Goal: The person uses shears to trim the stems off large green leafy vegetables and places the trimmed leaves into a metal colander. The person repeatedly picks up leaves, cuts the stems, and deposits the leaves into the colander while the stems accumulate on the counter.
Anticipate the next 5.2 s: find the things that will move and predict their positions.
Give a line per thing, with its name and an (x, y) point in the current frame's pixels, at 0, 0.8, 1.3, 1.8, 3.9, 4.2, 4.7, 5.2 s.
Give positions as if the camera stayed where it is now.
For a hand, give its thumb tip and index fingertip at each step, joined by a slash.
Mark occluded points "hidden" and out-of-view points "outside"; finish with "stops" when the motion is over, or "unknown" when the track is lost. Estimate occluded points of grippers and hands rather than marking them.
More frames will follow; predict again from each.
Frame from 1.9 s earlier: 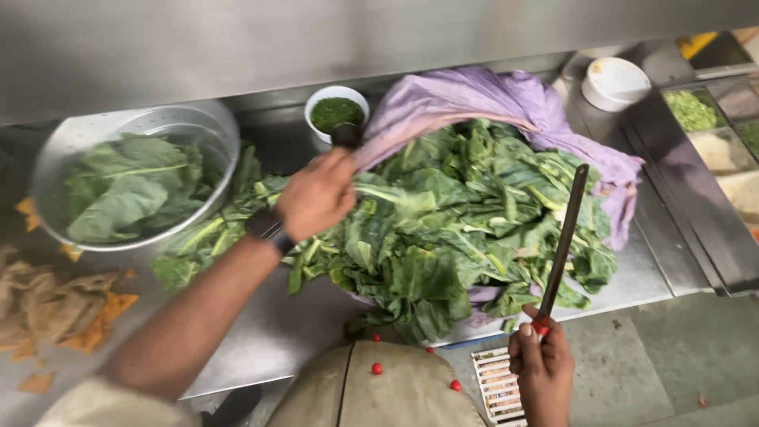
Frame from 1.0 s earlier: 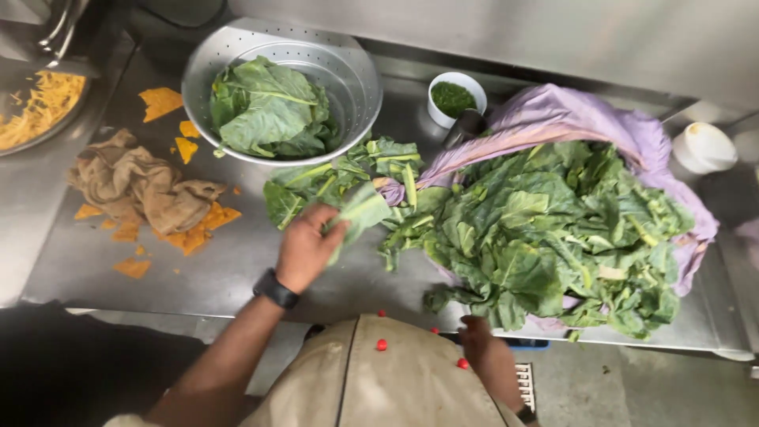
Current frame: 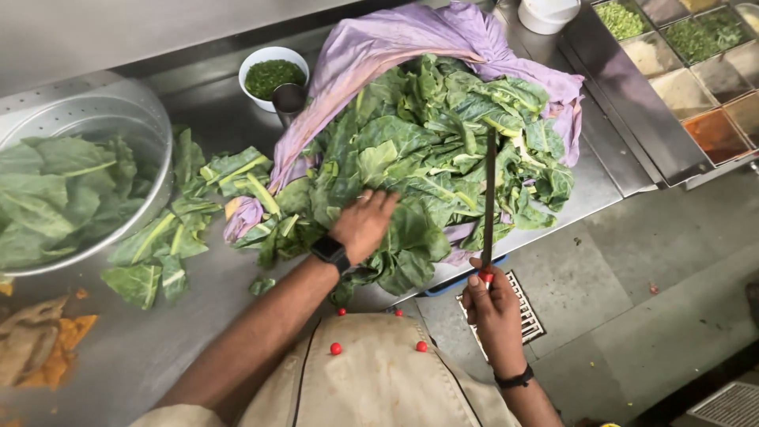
long knife with red handle: (490, 213) (429, 163) (368, 242) (334, 265) hidden (359, 249) (436, 240) (469, 223)
long-stemmed green leaf: (397, 219) (245, 218) (237, 205) (122, 222) hidden hidden hidden hidden
large leaf with pale veins: hidden hidden hidden hidden (247, 202) (69, 150) (23, 194) (23, 194)
ragged green leaf: hidden hidden hidden hidden hidden hidden (334, 221) (313, 207)
left hand: (387, 224)/(399, 193) (251, 246)/(203, 223) (199, 247)/(186, 233) (111, 254)/(87, 246) (191, 196)/(176, 195) outside (304, 240)/(310, 206) (259, 213)/(262, 209)
right hand: (473, 276)/(471, 262) (435, 239)/(430, 225) (380, 273)/(382, 252) (352, 294)/(356, 284) (395, 266)/(399, 257) (391, 305)/(394, 291) (431, 311)/(430, 298) (461, 293)/(459, 280)

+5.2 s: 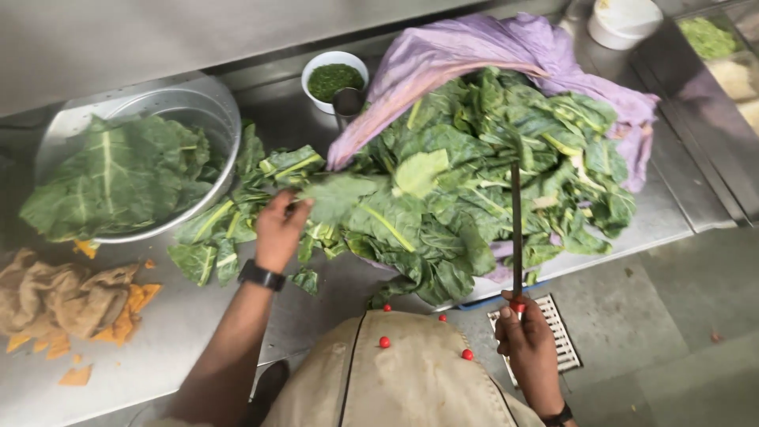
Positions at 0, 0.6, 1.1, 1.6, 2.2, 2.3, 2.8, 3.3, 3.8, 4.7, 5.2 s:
long knife with red handle: (517, 241) (404, 207) (473, 226) (375, 267) (458, 156) (418, 186) (370, 242) (450, 237) (519, 205) (415, 163) (327, 212)
ragged green leaf: (362, 208) (351, 218) (297, 205) (242, 193) (204, 217) (197, 213) (130, 155) (183, 163) stops
pale green leaf: hidden hidden hidden hidden hidden hidden hidden hidden hidden (325, 227) (318, 275)
left hand: (311, 209)/(314, 205) (305, 233)/(300, 210) (271, 219)/(260, 208) (184, 212)/(174, 202) (156, 191)/(168, 188) (155, 194)/(167, 190) (71, 143)/(54, 133) (323, 226)/(314, 188) (335, 217)/(327, 215) (327, 210)/(320, 201) (293, 284)/(290, 270)
right hand: (503, 310)/(501, 296) (431, 280)/(427, 264) (473, 280)/(471, 263) (384, 301)/(389, 297) (401, 252)/(398, 239) (338, 253)/(343, 243) (392, 299)/(397, 302) (448, 306)/(446, 309) (507, 275)/(503, 277) (438, 243)/(441, 230) (327, 268)/(328, 242)

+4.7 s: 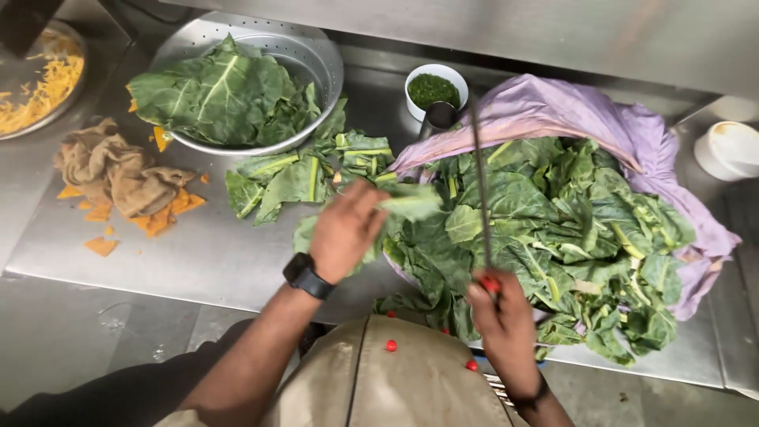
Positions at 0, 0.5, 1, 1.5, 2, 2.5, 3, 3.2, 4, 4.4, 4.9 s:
long knife with red handle: (483, 202) (383, 214) (398, 260) (374, 275) (470, 266) (573, 309) (564, 284) (558, 276) (425, 251) (442, 258) (463, 266)
pale green leaf: (362, 219) (338, 261) (333, 245) (293, 189) (198, 81) (198, 81) (198, 81) (198, 81) (198, 81) (198, 81) hidden
broad dark green leaf: hidden hidden hidden hidden hidden hidden (395, 217) (368, 212) (369, 203) (361, 199) (179, 56)
left hand: (383, 212)/(380, 201) (324, 266)/(328, 253) (295, 243)/(289, 235) (255, 179)/(248, 171) (331, 177)/(351, 161) (376, 185)/(374, 174) (372, 199)/(365, 193) (332, 195)/(324, 190) (348, 181)/(345, 174) (353, 173)/(350, 169) (262, 95)/(245, 53)
right hand: (474, 286)/(481, 274) (362, 265)/(372, 242) (375, 299)/(391, 280) (375, 330)/(385, 321) (449, 330)/(447, 319) (535, 369)/(533, 355) (538, 355)/(534, 338) (531, 349)/(529, 333) (424, 315)/(430, 304) (433, 318)/(436, 309) (444, 332)/(447, 323)

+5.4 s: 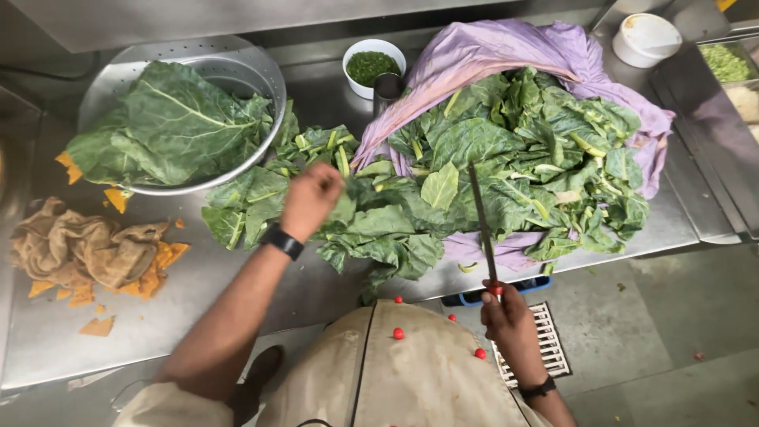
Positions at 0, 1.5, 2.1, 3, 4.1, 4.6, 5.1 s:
long knife with red handle: (484, 232) (462, 208) (457, 224) (492, 252) (419, 234) (453, 215) (474, 195)
lobed green leaf: hidden (347, 214) (233, 226) (273, 205) (153, 109) (175, 115) (175, 115)
left hand: (339, 186)/(336, 182) (365, 222)/(360, 208) (189, 273)/(162, 272) (260, 216)/(244, 206) (128, 113)/(79, 90) (296, 182)/(297, 155) (276, 168)/(269, 164)
right hand: (485, 298)/(482, 289) (470, 280)/(469, 269) (458, 292)/(457, 282) (446, 290)/(453, 269) (429, 287)/(434, 284) (464, 279)/(464, 273) (482, 259)/(480, 254)

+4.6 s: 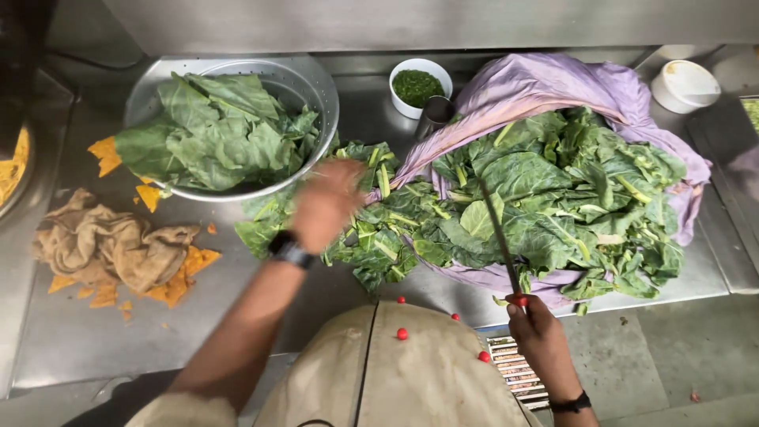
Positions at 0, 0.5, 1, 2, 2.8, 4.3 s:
long knife with red handle: (500, 243) (521, 225) (475, 212) (501, 242) (466, 300) (595, 251)
small green leaf: hidden (336, 212) (307, 202) (299, 204) (234, 122) (209, 119)
left hand: (351, 200)/(355, 174) (334, 185)/(326, 180) (311, 244)/(273, 234) (331, 243)/(331, 232) (263, 133)/(235, 103) (481, 196)/(458, 159)
right hand: (510, 309)/(507, 303) (527, 290)/(522, 284) (501, 272)/(497, 266) (508, 281)/(505, 259) (470, 339)/(472, 336) (581, 321)/(575, 315)

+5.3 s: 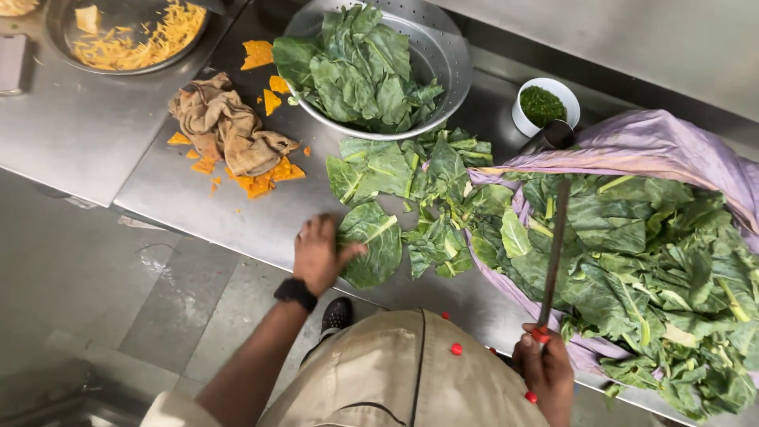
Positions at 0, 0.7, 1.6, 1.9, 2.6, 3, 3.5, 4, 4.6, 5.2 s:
long knife with red handle: (554, 263) (469, 295) (625, 357) outside outside outside (601, 227) (505, 314) (482, 292) outside
round green leaf: (370, 243) (410, 200) (377, 74) (365, 88) (365, 88) (365, 88) (365, 88) (365, 88) hidden hidden
crinkled green leaf: hidden hidden hidden hidden hidden (631, 296) (487, 300) (412, 204) (380, 68) (430, 115)
left hand: (364, 246)/(333, 211) (390, 206)/(385, 193) (380, 98)/(373, 65) (572, 278)/(586, 254) (627, 300)/(672, 310) (600, 261)/(606, 251) (477, 288)/(471, 272) (393, 214)/(387, 202) (356, 73)/(364, 40) (519, 272)/(529, 260)
right hand: (526, 340)/(526, 332) (481, 334)/(486, 330) (573, 421)/(569, 417) outside outside outside (518, 315)/(535, 308) (485, 332)/(490, 324) (467, 355)/(472, 356) outside

